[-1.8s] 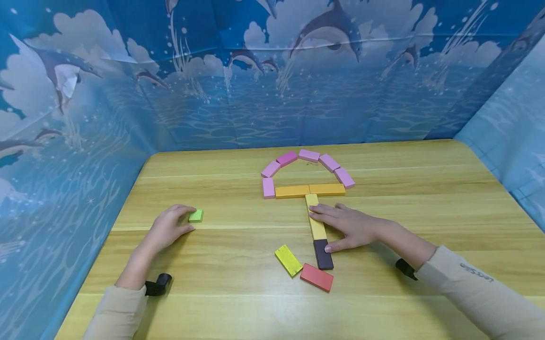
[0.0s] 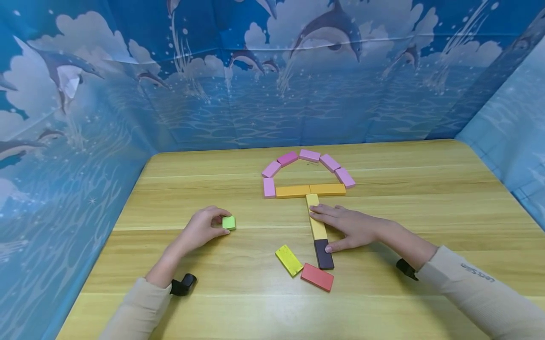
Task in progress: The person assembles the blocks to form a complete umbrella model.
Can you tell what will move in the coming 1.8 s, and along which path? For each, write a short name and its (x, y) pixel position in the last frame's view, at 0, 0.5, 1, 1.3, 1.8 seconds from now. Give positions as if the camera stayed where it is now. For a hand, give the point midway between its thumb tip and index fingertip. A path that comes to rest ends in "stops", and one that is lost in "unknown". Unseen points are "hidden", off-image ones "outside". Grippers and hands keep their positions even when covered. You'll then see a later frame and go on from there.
small green square block: (229, 223) (256, 228) (270, 235) (273, 239) hidden
left hand: (239, 225) (266, 230) (280, 240) (282, 242) unknown

